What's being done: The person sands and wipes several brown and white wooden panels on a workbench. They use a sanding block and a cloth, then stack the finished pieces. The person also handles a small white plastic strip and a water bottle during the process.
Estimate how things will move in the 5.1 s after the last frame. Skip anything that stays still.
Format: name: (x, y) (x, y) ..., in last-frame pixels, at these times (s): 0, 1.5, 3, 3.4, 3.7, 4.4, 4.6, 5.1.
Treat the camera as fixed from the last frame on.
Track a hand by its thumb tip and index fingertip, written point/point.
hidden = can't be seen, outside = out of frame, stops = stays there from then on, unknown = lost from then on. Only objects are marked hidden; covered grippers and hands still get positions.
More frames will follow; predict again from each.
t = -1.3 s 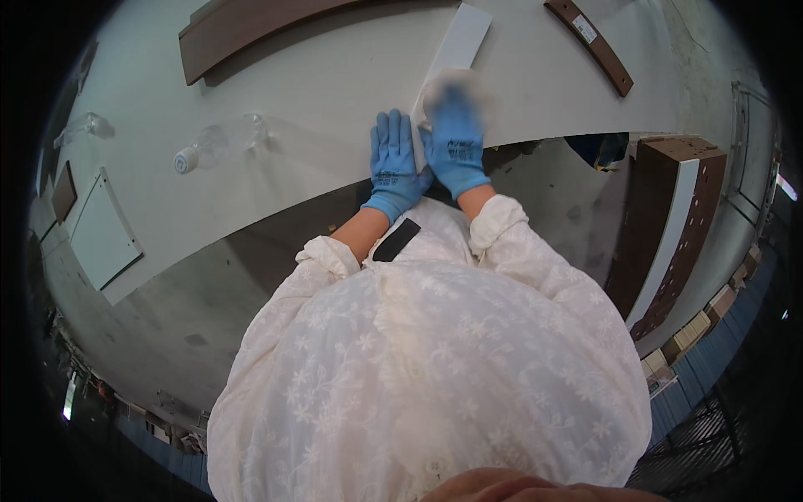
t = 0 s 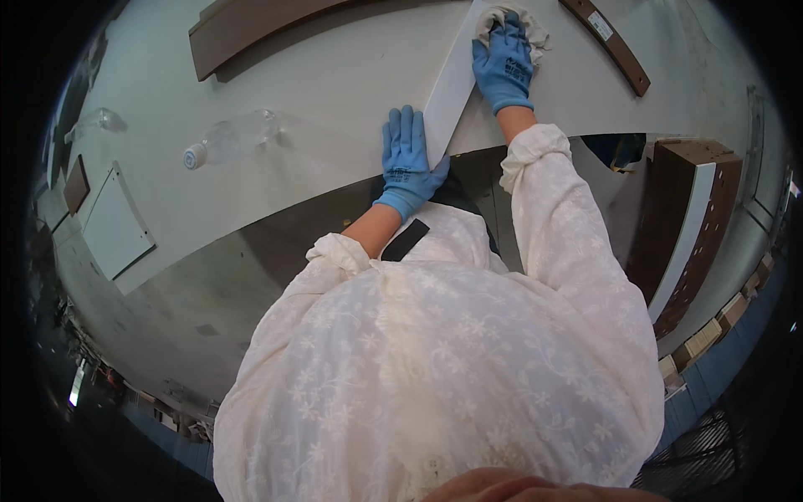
narrow white panel: (453, 78) (457, 83) (459, 85) (487, 102) (485, 105) (510, 88) stops
off-white cloth: (514, 33) (468, 89) (544, 188) (609, 121) (535, 84) (640, 114) (668, 113) (682, 74)
narrow brown panel with two holes: (611, 39) (611, 39) (611, 39) (611, 39) (611, 39) (611, 39) (611, 44) (612, 70)
left hand: (444, 157)/(416, 113) (444, 160)/(417, 115) (431, 74)/(462, 48) (459, 130)/(446, 104) (461, 131)/(448, 99) (508, 67)/(515, 17) (554, 24)/outside (568, 64)/(584, 32)
right hand: (473, 42)/(492, 25) (440, 116)/(445, 93) (563, 172)/(552, 164) (563, 126)/(579, 108) (486, 106)/(498, 78) (641, 116)/(633, 110) (665, 116)/(658, 108) (630, 73)/(649, 63)

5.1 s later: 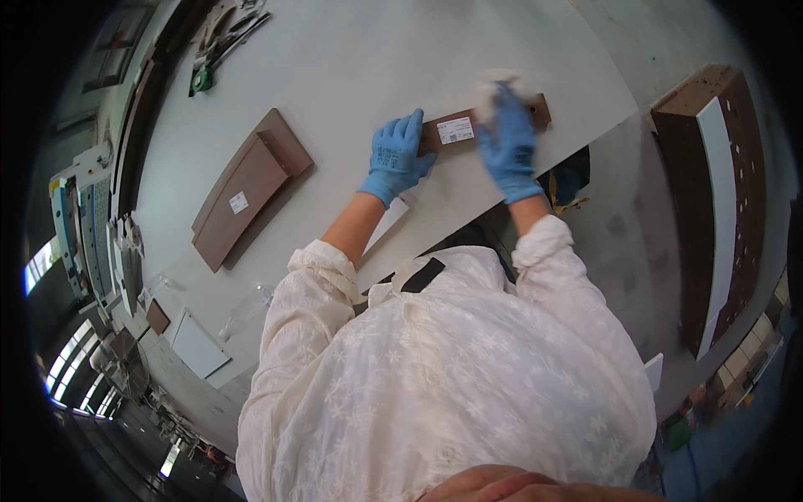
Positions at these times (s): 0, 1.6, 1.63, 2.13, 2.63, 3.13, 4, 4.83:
narrow white panel: (374, 231) (374, 231) (374, 231) (374, 231) (374, 231) (358, 241) (258, 187) (256, 184)
off-white cloth: (501, 95) (450, 100) (464, 82) (542, 47) (546, 53) (559, 61) stops
narrow brown panel with two holes: (477, 124) (457, 118) (457, 119) (427, 108) (417, 129) (409, 137) stops
left hand: (429, 155)/(420, 113) (404, 146)/(434, 147) (404, 146)/(435, 147) (385, 159)/(382, 133) (383, 185)/(367, 154) (370, 256)/(340, 229) (270, 203)/(241, 186) unknown
right hand: (480, 124)/(494, 93) (431, 131)/(425, 106) (445, 111)/(439, 88) (514, 62)/(521, 34) (514, 79)/(530, 57) (458, 160)/(467, 139) (385, 40)/(387, 32) outside

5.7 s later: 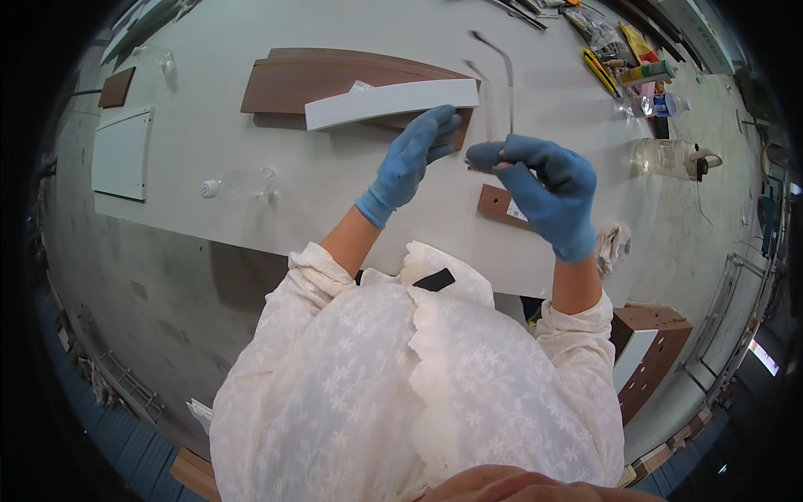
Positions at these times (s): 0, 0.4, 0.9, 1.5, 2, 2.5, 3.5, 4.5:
narrow white panel: (391, 99) (391, 99) (391, 99) (391, 99) (391, 99) (391, 99) (388, 162) (406, 211)
brown-framed eyeglasses: (502, 153) (440, 208) (307, 367) hidden hidden hidden hidden hidden
left hand: (426, 129)/(444, 114) (348, 168)/(381, 148) (198, 418)/(194, 376) (135, 392)/(106, 359) (112, 322)/(65, 274) (331, 109)/(284, 102) (305, 179)/(308, 186) (440, 89)/(422, 62)
right hand: (505, 162)/(501, 151) (532, 208)/(549, 148) (523, 343)/(548, 360) (578, 456)/outside (549, 396)/(639, 418) (495, 63)/(507, 49) (467, 146)/(484, 132) (576, 135)/(580, 132)

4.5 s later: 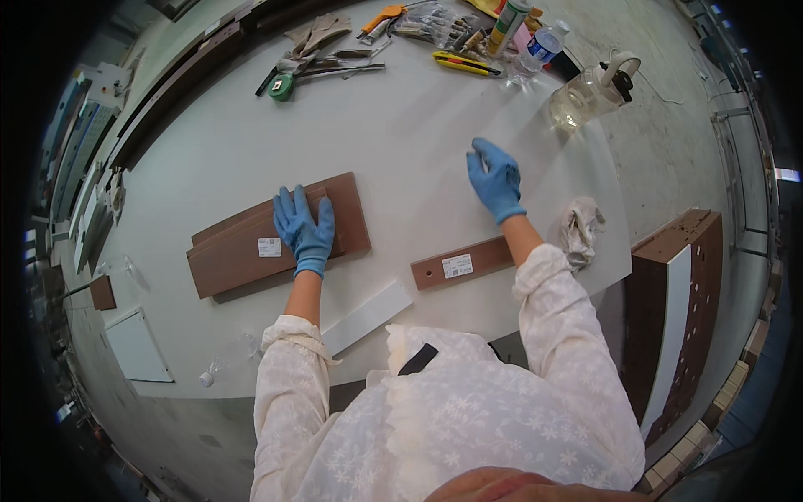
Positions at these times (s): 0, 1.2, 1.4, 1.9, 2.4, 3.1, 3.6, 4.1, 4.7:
right hand: (471, 154)/(474, 146) (475, 63)/(479, 57) (477, 60)/(484, 51) (486, 61)/(495, 61) (480, 54)/(486, 53) (492, 67)/(494, 65) (495, 60)/(502, 60) (489, 65)/(491, 66) (495, 104)/(489, 104)

